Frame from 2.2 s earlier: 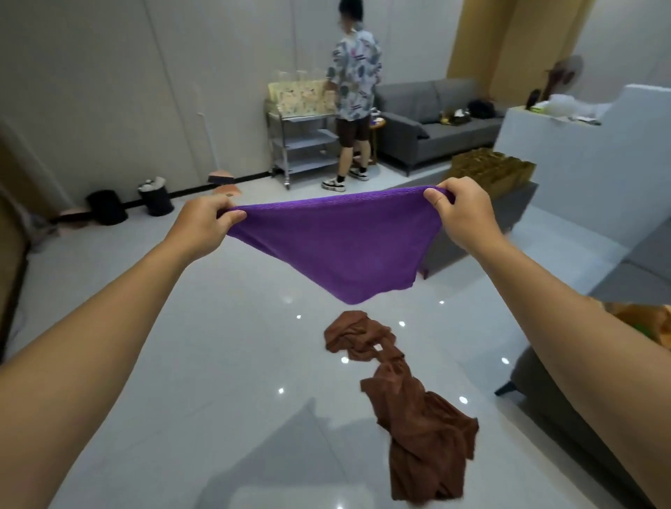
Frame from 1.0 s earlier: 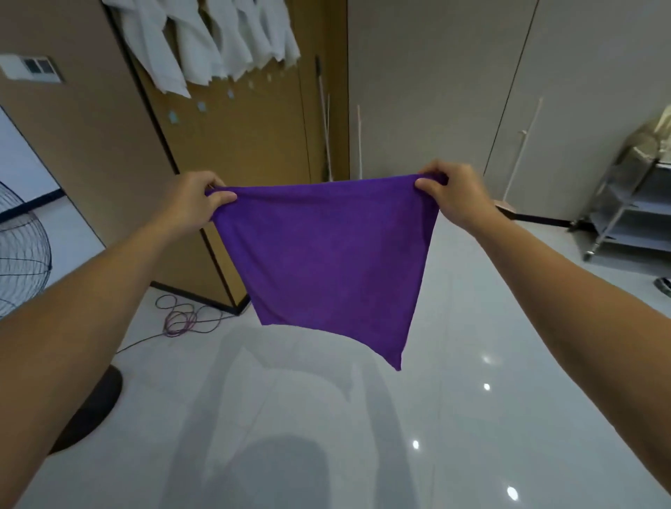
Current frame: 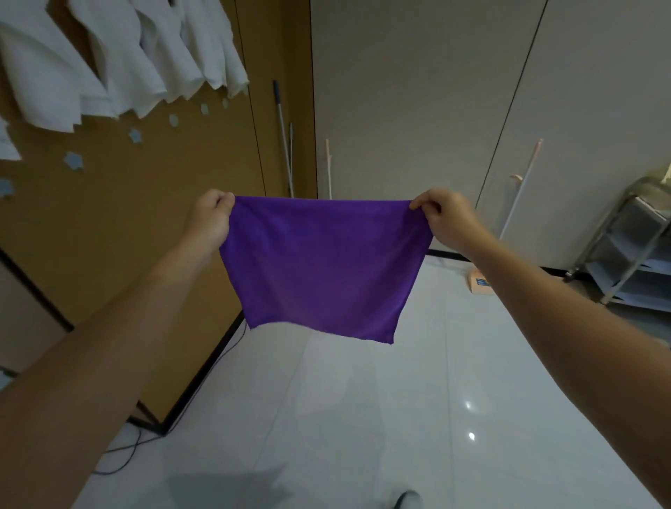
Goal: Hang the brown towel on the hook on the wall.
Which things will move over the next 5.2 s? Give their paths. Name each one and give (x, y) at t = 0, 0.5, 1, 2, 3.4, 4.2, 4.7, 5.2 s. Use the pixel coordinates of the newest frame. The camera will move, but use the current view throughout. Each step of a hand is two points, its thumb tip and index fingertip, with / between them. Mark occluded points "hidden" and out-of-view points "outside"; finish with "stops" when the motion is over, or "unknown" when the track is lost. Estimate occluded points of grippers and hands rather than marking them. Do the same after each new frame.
purple towel: (326, 264) (349, 197) (338, 159) (313, 123) (254, 78) (233, 39) (227, 37) (231, 44)
left hand: (228, 194)/(236, 206) (310, 130)/(310, 139) (306, 117)/(308, 118) (295, 88)/(292, 91) (250, 38)/(248, 36) outside outside outside
right hand: (431, 205)/(411, 211) (390, 137)/(393, 139) (369, 117)/(369, 117) (321, 86)/(319, 89) (263, 37)/(259, 41) outside outside outside

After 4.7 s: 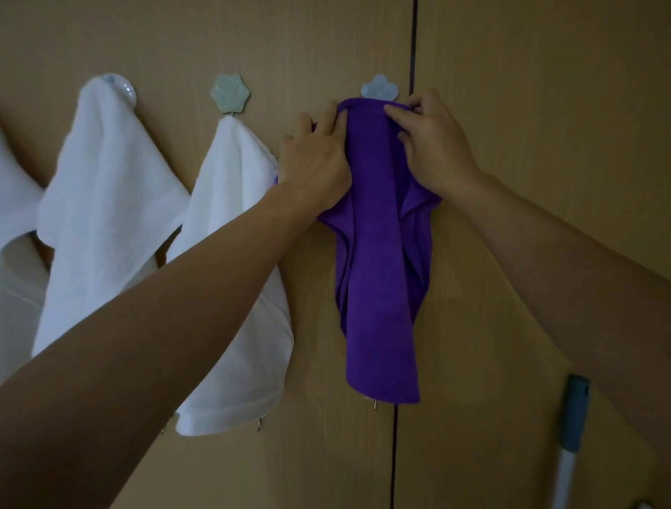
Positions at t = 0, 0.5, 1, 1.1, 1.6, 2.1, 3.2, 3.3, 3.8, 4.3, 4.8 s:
purple towel: (377, 252) (384, 268) (385, 264) (386, 264) (374, 260) (379, 259) (386, 259) (386, 259) (386, 259) (386, 259) hidden
left hand: (342, 148)/(340, 105) (361, 161)/(354, 167) (365, 175)/(351, 155) (358, 167)/(345, 154) (339, 163)/(334, 170) (347, 179)/(343, 168) (363, 330)/(351, 276) (357, 359)/(342, 306) outside unknown
right hand: (401, 126)/(391, 107) (395, 139)/(395, 126) (390, 165)/(407, 167) (395, 161)/(406, 157) (412, 155)/(413, 159) (423, 172)/(418, 179) (407, 316)/(427, 264) (396, 355)/(415, 298) outside unknown

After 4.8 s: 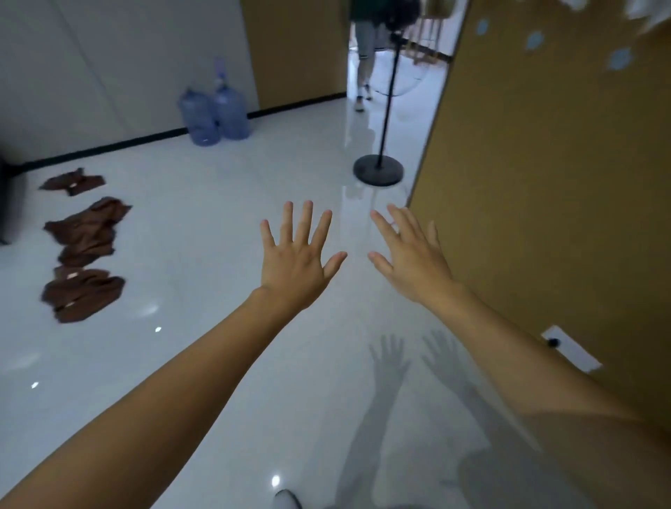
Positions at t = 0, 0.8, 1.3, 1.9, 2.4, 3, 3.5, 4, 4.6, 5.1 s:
brown towel: (84, 298) (84, 298) (84, 298) (84, 298) (84, 298) (84, 298) (81, 294) (63, 281) (65, 277) (69, 275)
left hand: (344, 250)/(325, 205) (119, 160)/(90, 140) (75, 133)/(47, 122) outside (15, 206)/outside (81, 282)/(67, 280) (101, 291)/(97, 292) (41, 265)/(48, 268) (47, 281)/(41, 288) (45, 274)/(48, 280)
right hand: (372, 249)/(376, 208) (140, 165)/(132, 135) (95, 131)/(81, 107) (9, 141)/outside (23, 199)/(5, 192) (82, 273)/(69, 269) (93, 276)/(82, 272) (68, 266)/(74, 268) (56, 240)/(64, 243) (60, 247)/(70, 251)

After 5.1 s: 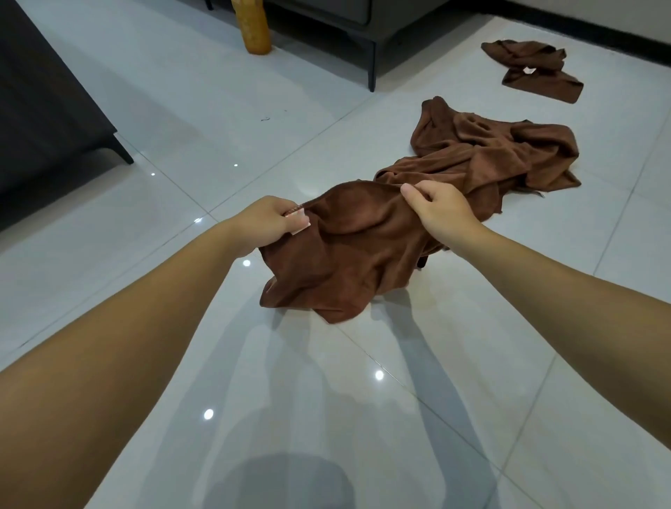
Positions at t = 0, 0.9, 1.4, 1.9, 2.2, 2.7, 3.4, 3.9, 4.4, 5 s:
brown towel: (346, 247) (346, 257) (338, 202) (336, 203) (340, 207) (336, 205) (348, 137) (351, 162) (357, 165) (356, 152)
left hand: (309, 216)/(302, 230) (345, 199)/(356, 203) (310, 111)/(347, 124) (321, 97)/(340, 104) (321, 122)/(329, 122) (273, 135)/(274, 129) (219, 27)/(197, 21) (208, 72)/(186, 50) (223, 106)/(223, 76) (220, 77)/(209, 72)
right hand: (404, 182)/(408, 207) (373, 186)/(356, 220) (397, 164)/(382, 187) (390, 171)/(377, 202) (394, 161)/(385, 181) (438, 124)/(434, 111) (497, 58)/(489, 42) (484, 61)/(474, 76) (477, 90)/(477, 82) (497, 64)/(494, 66)

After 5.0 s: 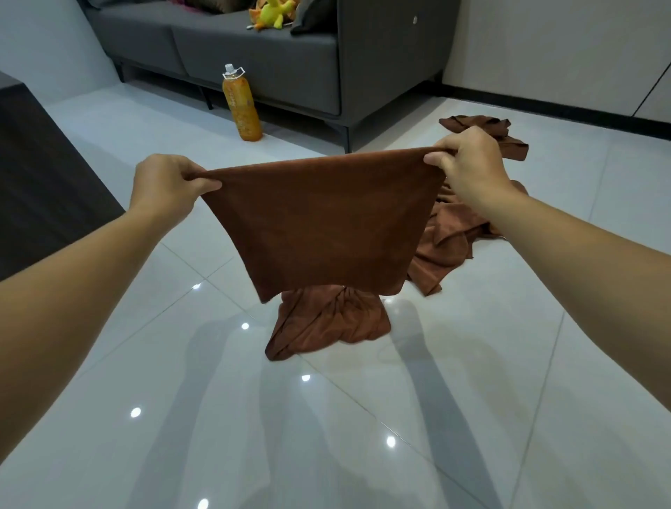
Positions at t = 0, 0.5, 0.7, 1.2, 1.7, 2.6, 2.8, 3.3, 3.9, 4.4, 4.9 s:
brown towel: (325, 222) (323, 233) (323, 229) (255, 112) hidden hidden hidden hidden hidden hidden hidden
left hand: (216, 176)/(208, 172) (217, 181)/(211, 187) (217, 178)/(214, 184) (112, 82)/(93, 62) unknown
right hand: (426, 152)/(426, 152) (427, 159)/(420, 163) (420, 154)/(414, 159) (402, 51)/(396, 56) unknown

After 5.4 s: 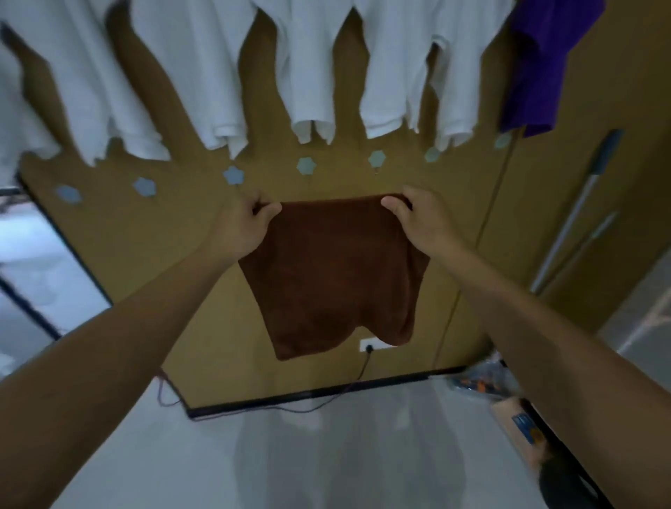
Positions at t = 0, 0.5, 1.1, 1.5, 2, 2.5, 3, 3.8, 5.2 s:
brown towel: (333, 273) (209, 291) (109, 259) (101, 261) (80, 245) (80, 253) (72, 248) (75, 249) (83, 255)
left hand: (276, 201)/(271, 213) (132, 212)/(137, 229) (51, 229)/(76, 223) (53, 238)/(56, 217) (49, 228)/(41, 203) (55, 231)/(53, 213) (58, 219)/(44, 217) (47, 212)/(60, 200) (74, 222)/(81, 220)
right hand: (384, 197)/(402, 216) (237, 200)/(230, 199) (143, 212)/(121, 217) (118, 217)/(101, 216) (95, 215)/(85, 200) (98, 221)/(88, 206) (87, 209)/(75, 198) (98, 218)/(87, 204) (95, 229)/(99, 229)

